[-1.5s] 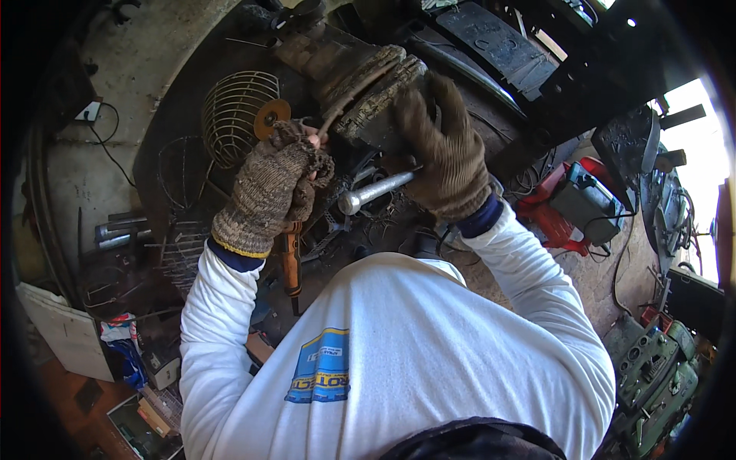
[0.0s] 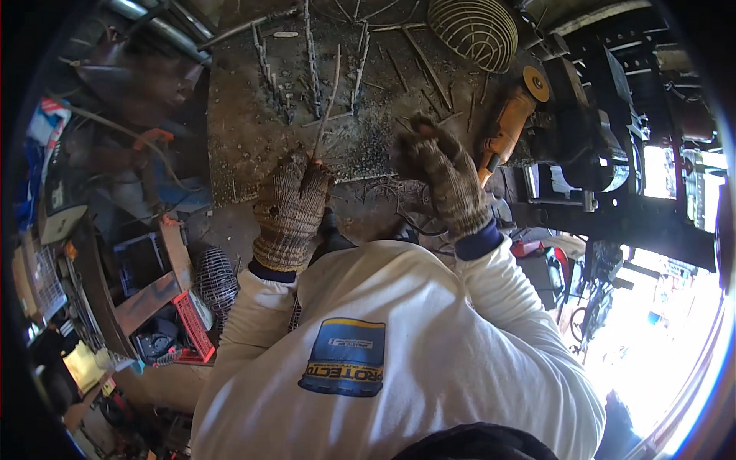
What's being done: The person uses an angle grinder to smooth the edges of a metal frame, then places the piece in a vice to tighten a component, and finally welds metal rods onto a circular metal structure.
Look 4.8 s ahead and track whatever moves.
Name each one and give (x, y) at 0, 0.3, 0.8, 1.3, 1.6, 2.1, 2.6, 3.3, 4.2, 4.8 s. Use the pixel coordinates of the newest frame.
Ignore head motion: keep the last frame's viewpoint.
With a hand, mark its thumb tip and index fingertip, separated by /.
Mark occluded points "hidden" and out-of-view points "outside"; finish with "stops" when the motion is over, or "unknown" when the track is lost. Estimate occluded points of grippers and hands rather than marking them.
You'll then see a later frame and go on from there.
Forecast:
thin curved metal rod: (331, 101) (342, 83) (355, 84) (357, 80) (356, 81) (356, 80) (359, 81) (360, 79) (357, 80) (352, 74)
left hand: (318, 172)/(312, 161) (329, 139)/(317, 126) (332, 145)/(320, 132) (353, 148)/(338, 126) (341, 146)/(325, 118) (341, 145)/(325, 118) (344, 149)/(327, 118) (340, 150)/(328, 117) (340, 139)/(329, 118) (330, 152)/(336, 126)
right hand: (427, 146)/(421, 124) (425, 166)/(422, 147) (405, 151)/(401, 131) (397, 146)/(398, 127) (396, 149)/(398, 128) (397, 152)/(398, 130) (395, 149)/(396, 129) (398, 146)/(397, 128) (397, 151)/(399, 130) (430, 171)/(430, 146)

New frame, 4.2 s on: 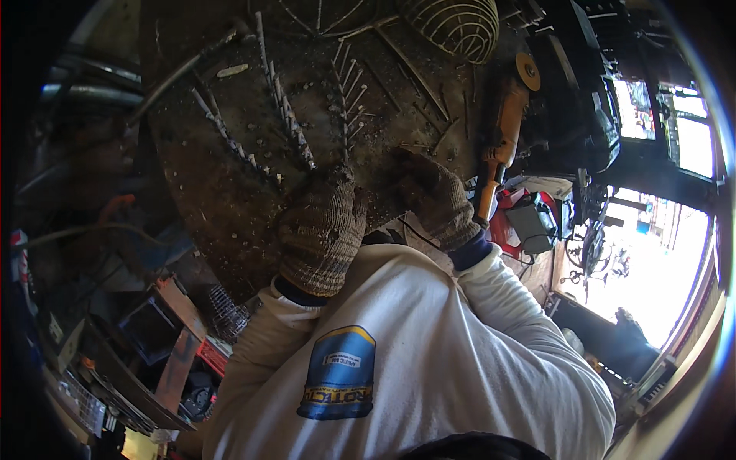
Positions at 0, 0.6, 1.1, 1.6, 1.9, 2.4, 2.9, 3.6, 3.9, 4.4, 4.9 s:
thin curved metal rod: (345, 117) (330, 102) (291, 108) (274, 110) (268, 117) (281, 114) (316, 116) (345, 107) stops
welding electrode holder with electrode: hidden (479, 195) (479, 195) (479, 195) (479, 195) (485, 191) (590, 267) (598, 240) (584, 221) (548, 188) (538, 180)
left hand: (347, 194)/(327, 172) (331, 198)/(331, 171) (305, 182)/(293, 167) (281, 172)/(255, 156) (277, 177)/(257, 165) (288, 188)/(266, 172) (317, 187)/(308, 171) (332, 183)/(326, 167) (337, 183)/(331, 167) (340, 185)/(320, 171) (334, 181)/(310, 178)
right hand: (404, 183)/(399, 156) (452, 213)/(443, 178) (513, 208)/(513, 186) (478, 217)/(471, 218) (455, 219)/(444, 227) (473, 186)/(466, 186) (587, 269)/(596, 258) (573, 284)/(563, 244) (552, 250)/(543, 233) (535, 240)/(523, 202) (520, 246)/(520, 185)

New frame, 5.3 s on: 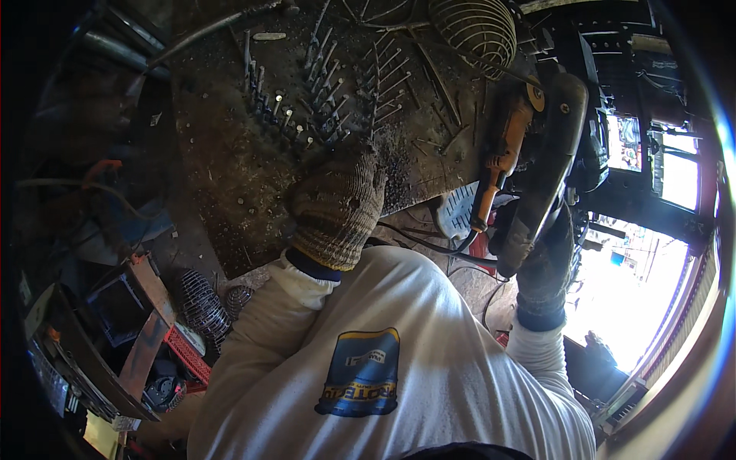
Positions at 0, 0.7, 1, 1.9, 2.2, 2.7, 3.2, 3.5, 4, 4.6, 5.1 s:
welding electrode holder with electrode: (545, 172) (510, 143) (497, 134) (470, 123) (466, 124) (459, 122) (457, 121) (469, 125) (476, 110) (467, 115) (465, 117)
left hand: (359, 164)/(337, 157) (357, 166)/(334, 149) (349, 162)/(335, 146) (353, 168)/(342, 143) (353, 170)/(345, 145) (353, 169)/(341, 144) (371, 175)/(366, 149) (371, 172)/(367, 154) (371, 169)/(362, 153) (341, 166)/(339, 151) (367, 176)/(364, 147)
right hand: (535, 227)/(530, 186) (522, 213)/(518, 161) (499, 199)/(517, 145) (475, 190)/(500, 131) (476, 183)/(494, 138) (475, 180)/(495, 132) (466, 188)/(496, 127) (469, 189)/(499, 128) (484, 187)/(494, 140) (483, 173)/(494, 134) (469, 186)/(502, 138)

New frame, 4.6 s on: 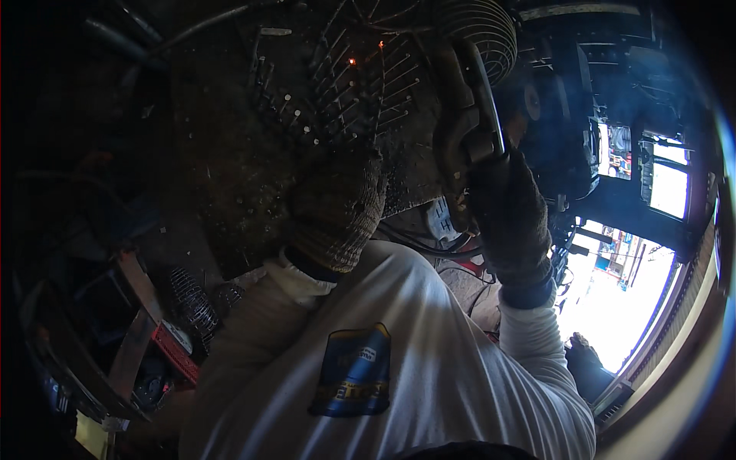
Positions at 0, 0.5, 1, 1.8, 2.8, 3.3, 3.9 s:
welding electrode holder with electrode: (468, 124) (465, 125) (486, 123) (463, 127) (491, 130) (483, 144) (490, 144)
left hand: (338, 168)/(337, 154) (363, 178)/(361, 149) (353, 171)/(353, 150) (338, 162)/(326, 157) (363, 167)/(339, 153) (346, 163)/(329, 157) (350, 168)/(333, 156)
right hand: (481, 181)/(493, 144) (467, 193)/(499, 147) (481, 191)/(505, 142) (469, 186)/(484, 145) (490, 192)/(507, 149) (489, 205)/(507, 157) (491, 209)/(508, 161)

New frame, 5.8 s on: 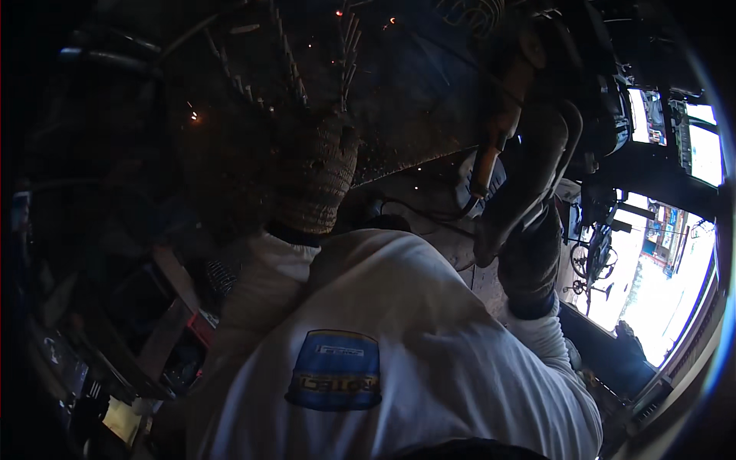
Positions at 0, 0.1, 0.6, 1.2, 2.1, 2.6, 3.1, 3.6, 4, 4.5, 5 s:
welding electrode holder with electrode: (529, 178) (526, 184) (511, 198) (519, 203) (428, 51) (414, 45) (404, 43) (402, 41) (438, 34) (415, 43) (412, 43)
left hand: (328, 140)/(332, 126) (329, 142)/(337, 126) (325, 136)/(323, 122) (355, 130)/(342, 123) (312, 119)/(320, 119) (329, 123)/(328, 115) (337, 129)/(325, 109) (320, 129)/(313, 121) (362, 129)/(348, 115) (349, 131)/(337, 118) (353, 132)/(340, 119)
right hand: (498, 226)/(522, 182) (503, 225)/(520, 191) (498, 246)/(506, 201) (489, 261)/(510, 205) (439, 133)/(461, 89) (423, 123)/(449, 83) (433, 116)/(443, 75) (426, 127)/(420, 85) (441, 115)/(458, 68) (422, 122)/(444, 82) (425, 120)/(445, 78)

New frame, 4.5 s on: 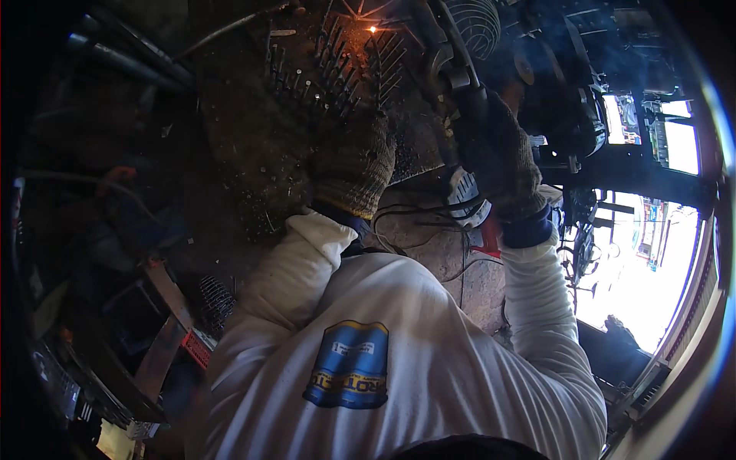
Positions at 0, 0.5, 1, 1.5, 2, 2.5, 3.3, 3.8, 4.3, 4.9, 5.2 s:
welding electrode holder with electrode: (451, 63) (447, 63) (439, 63) (451, 57) (442, 64) (440, 63) (478, 72) (501, 135) (509, 147) (500, 201) (497, 205)
left hand: (376, 136)/(365, 124) (380, 137)/(368, 126) (365, 143)/(367, 121) (376, 129)/(369, 119) (366, 128)/(360, 120) (377, 135)/(357, 122) (385, 126)/(376, 109) (375, 139)/(359, 125) (375, 130)/(365, 128) (377, 137)/(373, 126) (378, 132)/(365, 119)
right hand: (458, 126)/(469, 96) (457, 125)/(469, 93) (469, 121)/(471, 87) (459, 116)/(464, 91) (451, 128)/(470, 90) (476, 110)/(459, 85) (471, 132)/(481, 100) (487, 182)/(502, 148) (498, 198)/(513, 165) (488, 243)/(503, 209) (486, 247)/(498, 215)

